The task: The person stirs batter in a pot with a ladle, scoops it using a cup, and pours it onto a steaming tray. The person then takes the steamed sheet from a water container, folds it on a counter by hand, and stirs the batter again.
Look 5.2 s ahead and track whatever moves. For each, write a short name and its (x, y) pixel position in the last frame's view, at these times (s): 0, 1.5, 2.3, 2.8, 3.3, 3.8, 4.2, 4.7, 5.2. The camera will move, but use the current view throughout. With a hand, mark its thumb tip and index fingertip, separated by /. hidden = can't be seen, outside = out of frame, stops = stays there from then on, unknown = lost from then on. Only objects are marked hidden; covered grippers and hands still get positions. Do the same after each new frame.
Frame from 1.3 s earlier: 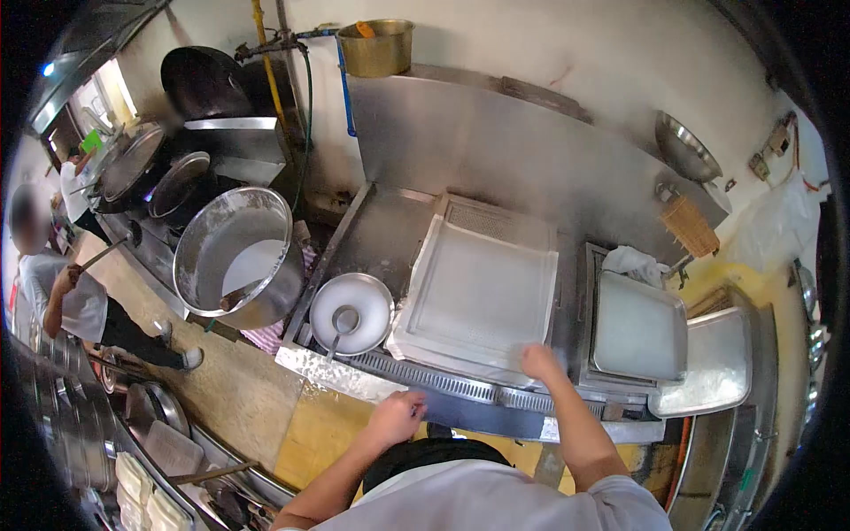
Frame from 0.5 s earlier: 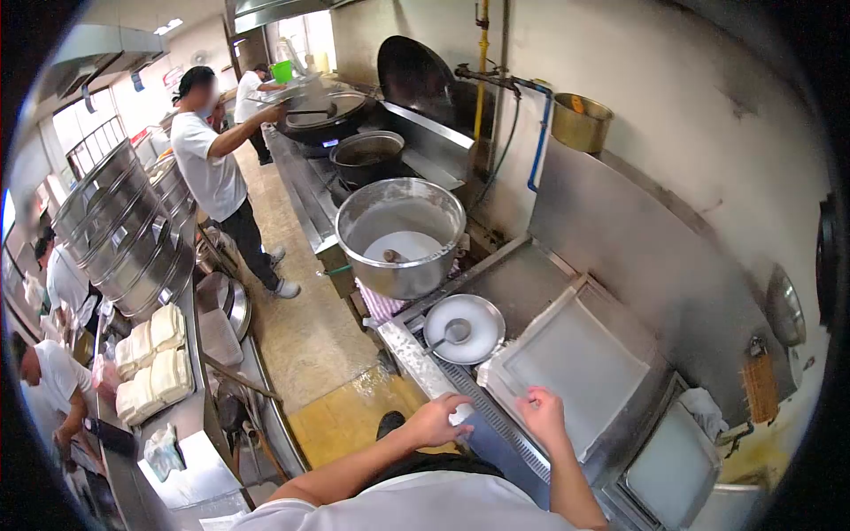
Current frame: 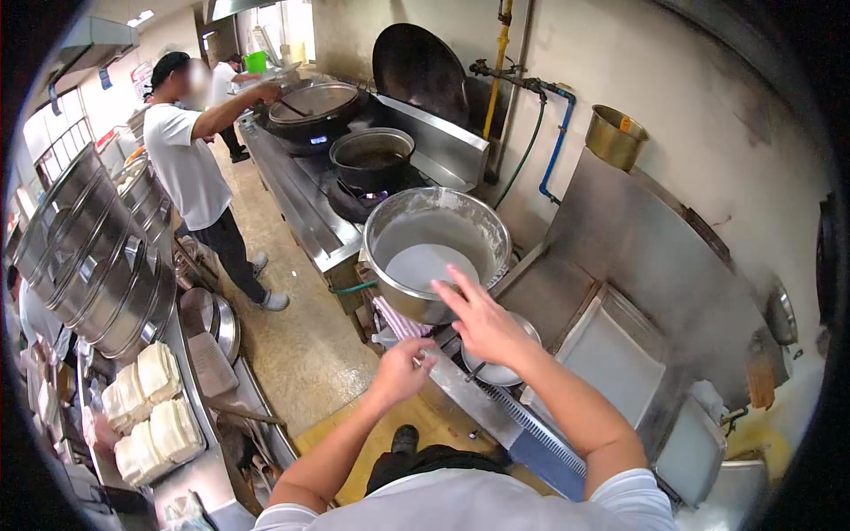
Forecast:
long ladle with wooden handle: hidden (464, 262) (473, 265) (459, 285) (462, 273) (485, 276) (510, 299) (473, 242) (444, 226)
small metal cup with handle: (495, 350) (495, 350) (495, 350) (495, 350) (495, 350) (495, 350) (495, 350) (495, 350) (523, 320)
left hand: (435, 361)/(431, 346) (422, 294)/(418, 287) (422, 295)/(417, 286) (422, 294)/(417, 286) (424, 296)/(419, 288) (473, 310)/(473, 285) (534, 298)/(539, 296) (490, 239)/(500, 237) (450, 206)/(451, 200)
right hand: (460, 320)/(443, 286) (496, 292)/(498, 286) (499, 294)/(502, 293) (477, 283)/(485, 294) (498, 300)/(494, 312) (528, 345)/(530, 324) (563, 341)/(555, 321) (488, 357)/(484, 360) (512, 332)/(508, 335)

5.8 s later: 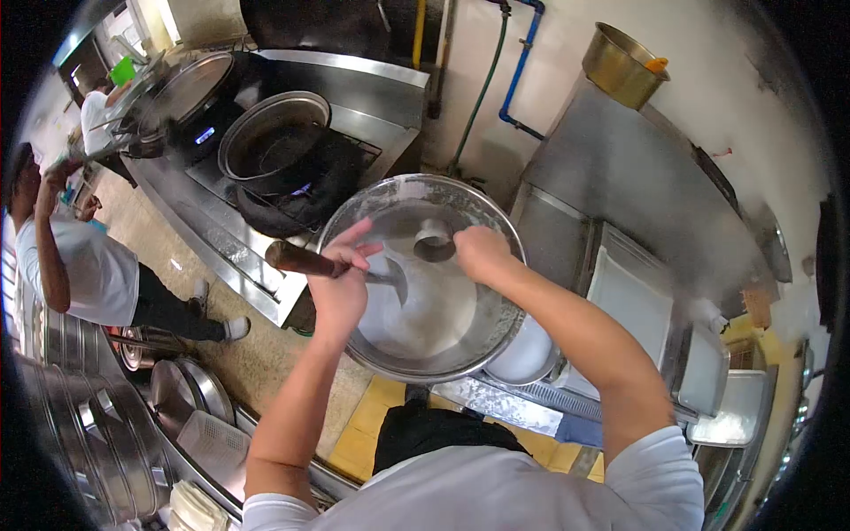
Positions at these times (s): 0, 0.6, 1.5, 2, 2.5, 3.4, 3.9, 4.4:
long ladle with wooden handle: (351, 272) (338, 323) (370, 332) stops
small metal cup with handle: (433, 242) (417, 253) (455, 277) (605, 332) (653, 349) (646, 353) (650, 348) (667, 312)
left hand: (358, 267)/(358, 264) (349, 314)/(348, 314) (349, 351)/(325, 344) (536, 416)/(532, 406) (613, 417)/(614, 407) (606, 405)/(607, 397) (590, 400)/(592, 392) (610, 389)/(611, 376)
right hand: (464, 250)/(465, 250) (426, 264)/(434, 267) (493, 290)/(492, 297) (633, 348)/(626, 354) (660, 369)/(655, 372) (645, 372)/(644, 377) (648, 367)/(648, 366) (660, 340)/(665, 327)

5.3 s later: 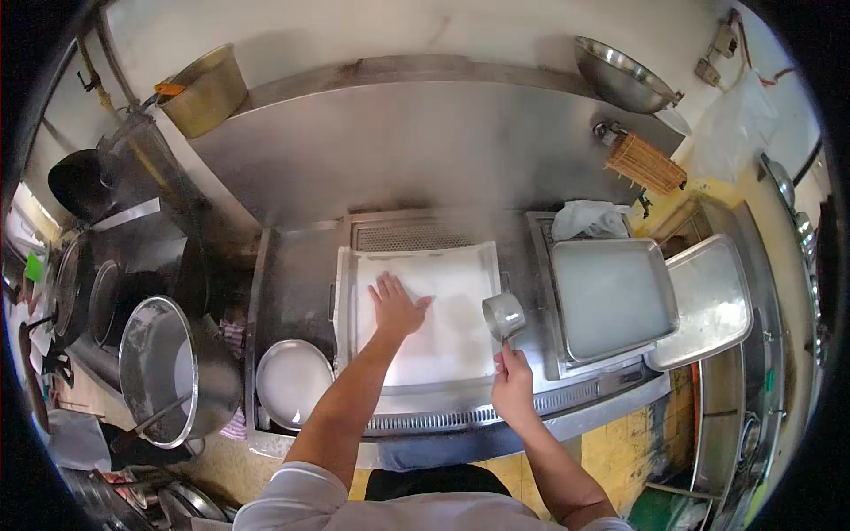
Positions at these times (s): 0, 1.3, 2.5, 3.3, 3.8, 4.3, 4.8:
small metal cup with handle: (503, 315) (421, 342) (298, 394) stops
left hand: (427, 297)/(391, 276) (307, 414)/(308, 412) (313, 478)/(306, 473) outside outside unknown
right hand: (503, 370)/(501, 342) (434, 400)/(421, 378) (316, 455)/(315, 440) outside outside unknown

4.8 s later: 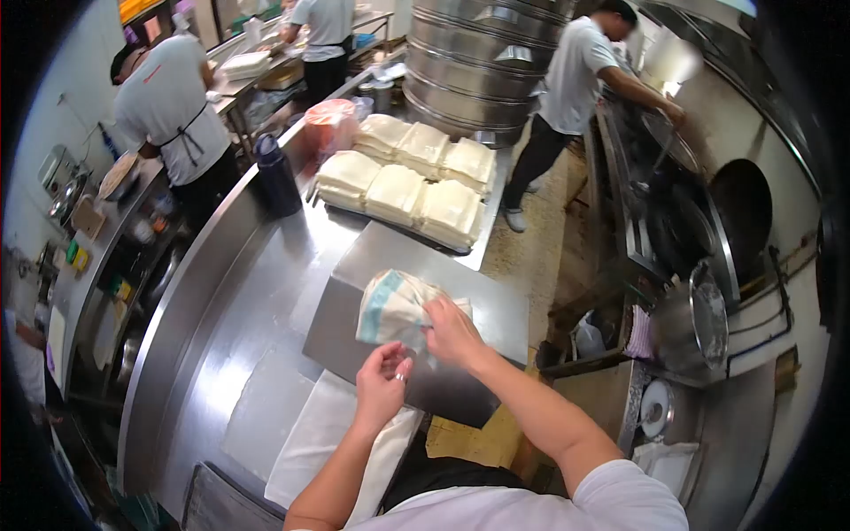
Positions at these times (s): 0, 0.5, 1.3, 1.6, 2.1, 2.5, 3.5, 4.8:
steel steamer lid: (418, 323) (562, 406) outside (654, 528) (677, 490) stops
white towel with blue stripe: (404, 311) (564, 404) (668, 526) (682, 522) (697, 491) (696, 487) (688, 489) (688, 489)
left hand: (408, 362)/(400, 344) (560, 462)/(563, 443) (638, 530)/(644, 522) (653, 500)/(656, 494) (672, 456)/(673, 452) (676, 450)/(676, 447) (669, 473)/(671, 468) outside/(433, 521)
right hand: (430, 328)/(428, 312) (582, 428)/(589, 414) outside outside (702, 492)/(701, 501) (700, 488)/(700, 497) (685, 496)/(689, 499) (505, 529)/(507, 513)

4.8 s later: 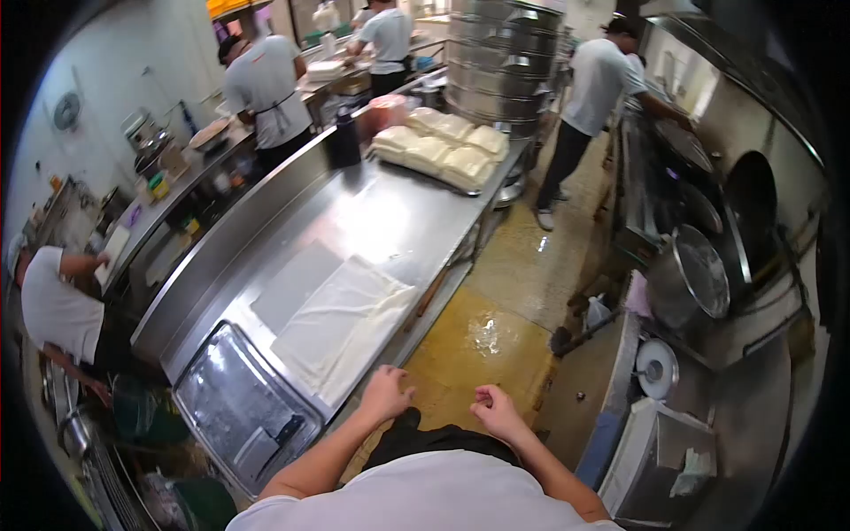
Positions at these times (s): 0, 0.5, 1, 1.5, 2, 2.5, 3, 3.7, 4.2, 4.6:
white steaming cloth: (345, 325) (322, 320) (325, 316) (392, 344) (459, 402) outside hidden outside stops
left hand: (413, 391)/(404, 375) (334, 381)/(331, 378) (346, 373)/(338, 374) (428, 418)/(418, 424) (420, 434)/(426, 429) outside unknown
right hand: (471, 406)/(477, 392) (357, 375)/(358, 357) (409, 308)/(406, 307) (510, 348)/(508, 350) (564, 437)/(563, 436) outside outside outside outside outside

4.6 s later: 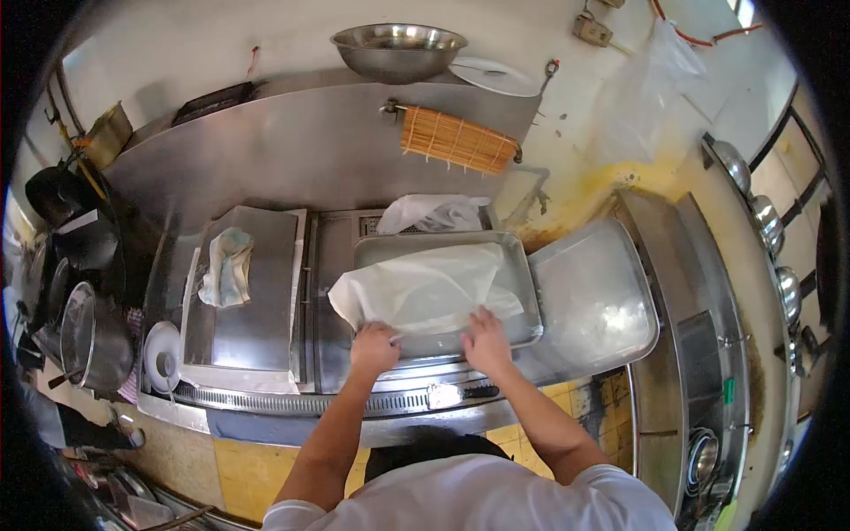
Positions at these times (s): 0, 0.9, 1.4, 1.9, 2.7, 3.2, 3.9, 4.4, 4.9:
white steaming cloth: (425, 289) (434, 291) (441, 284) (445, 301) (416, 288) (410, 299) (443, 306) (436, 310) (437, 314)
left hand: (398, 343)/(393, 336) (398, 340)/(392, 335) (444, 307)/(448, 299) (400, 266)/(408, 254) (364, 249)/(378, 223) (340, 259)/(346, 247) (433, 269)/(442, 255) (413, 296)/(425, 273) (405, 287)/(417, 269)
right hand: (469, 339)/(477, 314) (509, 332)/(509, 330) (455, 303)/(447, 292) (485, 299)/(477, 293) (492, 305)/(490, 302) (489, 312)/(486, 308) (454, 301)/(447, 302) (451, 325)/(442, 320) (476, 315)/(470, 309)

